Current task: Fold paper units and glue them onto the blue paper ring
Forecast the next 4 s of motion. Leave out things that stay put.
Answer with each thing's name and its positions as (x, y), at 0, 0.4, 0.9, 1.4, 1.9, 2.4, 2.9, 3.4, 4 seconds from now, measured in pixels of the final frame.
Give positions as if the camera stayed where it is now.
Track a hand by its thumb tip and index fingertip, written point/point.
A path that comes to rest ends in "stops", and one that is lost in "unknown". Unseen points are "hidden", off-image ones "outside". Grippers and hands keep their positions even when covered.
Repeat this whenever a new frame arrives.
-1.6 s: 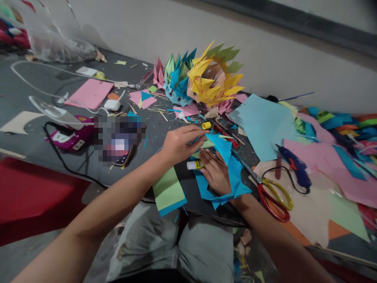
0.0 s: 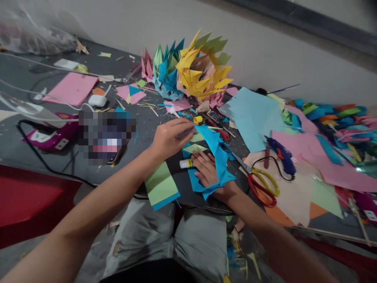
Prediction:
yellow and white glue stick: (188, 164) (189, 158) (189, 159) (187, 160) (187, 158) (185, 161) (185, 165) (185, 165) (194, 154)
right hand: (196, 171)/(190, 155) (193, 163)/(187, 148) (193, 168)/(188, 151) (196, 169)/(188, 155) (191, 163)/(185, 149) (192, 168)/(186, 153) (195, 174)/(187, 159) (194, 173)/(187, 159) (203, 160)/(199, 150)

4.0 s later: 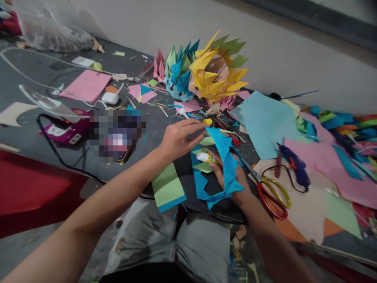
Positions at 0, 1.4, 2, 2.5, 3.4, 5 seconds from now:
blue spiky paper ring: (219, 167) (223, 160) (227, 162) (226, 164) (227, 164) (224, 162)
yellow and white glue stick: (206, 157) (265, 165) stops
dark blue hot glue gun: (294, 163) hidden (234, 162) (226, 164) (237, 161) (295, 168)
green folded paper diamond: hidden (225, 153) (225, 153) (225, 153) (225, 153) (223, 161)

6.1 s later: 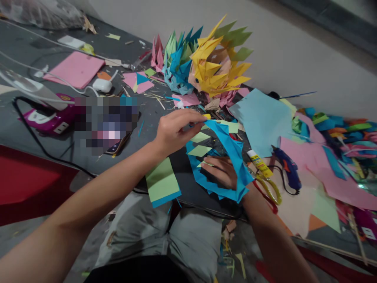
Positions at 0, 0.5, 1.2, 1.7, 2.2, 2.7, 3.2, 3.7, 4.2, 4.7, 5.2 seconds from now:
blue spiky paper ring: (220, 159) (219, 161) (220, 160) (208, 153) (206, 155) (204, 154) (206, 155) (207, 154) (206, 155) stops
yellow and white glue stick: (260, 164) (260, 164) (260, 164) (260, 164) (260, 164) (260, 164) (260, 164) (247, 155) (197, 166) stops
green folded paper diamond: (204, 164) (198, 164) (197, 162) (198, 162) (196, 163) (193, 164) (201, 163) stops
left hand: (201, 124)/(205, 122) (202, 124)/(205, 122) (202, 124)/(205, 122) (191, 159)/(193, 120) (188, 161)/(193, 123) (190, 162)/(191, 124) (191, 163)/(193, 123) (192, 164)/(192, 123) (190, 159)/(191, 124) (187, 151)/(191, 122) (187, 152)/(190, 121)
right hand: (208, 175)/(200, 165) (203, 174)/(194, 167) (203, 173)/(194, 167) (205, 173)/(195, 168) (203, 174)/(193, 168) (203, 174)/(191, 169) (221, 168)/(211, 164) (245, 159)/(243, 150) (207, 167)/(195, 161) (208, 173)/(194, 161) (211, 173)/(193, 160)

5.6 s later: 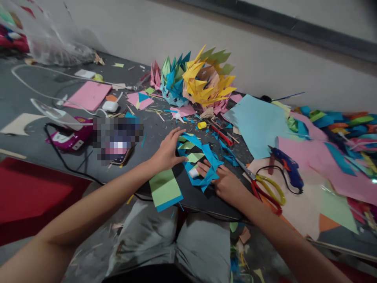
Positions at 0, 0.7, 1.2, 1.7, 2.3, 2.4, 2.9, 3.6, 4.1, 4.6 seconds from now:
blue spiky paper ring: (200, 160) (199, 158) (198, 154) (198, 155) (206, 150) (208, 144) (215, 147) (209, 155) stops
yellow and white glue stick: (194, 172) (192, 167) (247, 145) (247, 152) stops
dark blue hot glue gun: (287, 165) (287, 165) (287, 165) (283, 161) (292, 143) (275, 144) (238, 144) (228, 153) (230, 156) (238, 152)
green folded paper diamond: (200, 167) (200, 167) (200, 167) (200, 167) (200, 153) (204, 146) (206, 142) (201, 149) stops
left hand: (187, 158)/(186, 130) (187, 156)/(184, 127) (187, 155)/(176, 122) (180, 143)/(173, 125) (184, 128)/(182, 128) (186, 122)/(183, 122) (193, 121)/(191, 121) (194, 123)/(189, 124) stops
right hand: (212, 177)/(192, 171) (203, 173)/(189, 165) (246, 150)/(244, 137) (285, 163)/(292, 174) (287, 154)/(290, 154) (265, 153)/(272, 152) (233, 154)/(235, 149) (225, 161)/(227, 156) (230, 161)/(231, 159) (236, 160)/(241, 158)

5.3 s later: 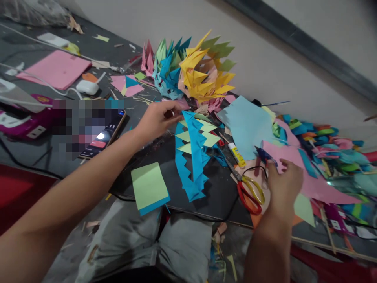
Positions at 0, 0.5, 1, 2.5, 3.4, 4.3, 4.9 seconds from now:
blue spiky paper ring: (192, 155) (189, 154) (190, 155) (190, 156) (188, 160) (187, 161) (185, 161)
blue folded paper diamond: (217, 153) (215, 147) (186, 163) (182, 159) (179, 159) hidden hidden
right hand: (268, 159)/(272, 160) (214, 145)/(215, 145) (199, 167)/(194, 168) (187, 169)/(176, 161) (183, 172)/(174, 161) (183, 179)/(174, 163) (184, 179)/(176, 163)

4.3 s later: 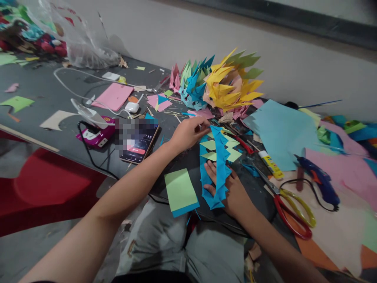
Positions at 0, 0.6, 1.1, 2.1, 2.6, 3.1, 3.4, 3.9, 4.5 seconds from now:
blue spiky paper ring: (216, 167) (214, 167) (213, 166) (220, 169) (224, 150) stops
dark blue hot glue gun: (319, 178) (319, 178) (319, 178) (315, 172) (280, 158) (248, 157) (248, 158) (254, 156) (312, 162)
green folded paper diamond: (210, 156) (209, 156) (208, 155) (213, 156) (215, 141) (213, 140) stops
blue folded paper diamond: hidden hidden hidden (214, 168) (218, 150) (216, 149) stops
left hand: (209, 130)/(207, 131) (209, 131)/(207, 131) (209, 130)/(207, 131) (210, 131)/(208, 126) (206, 120)/(203, 119) stops
right hand: (211, 184)/(202, 168) (212, 185)/(203, 168) (210, 186)/(204, 179) (317, 176)/(320, 190) (272, 170)/(283, 162) (244, 164)/(250, 154) (246, 165)/(250, 155) (254, 164)/(256, 154) (306, 165)/(319, 167)

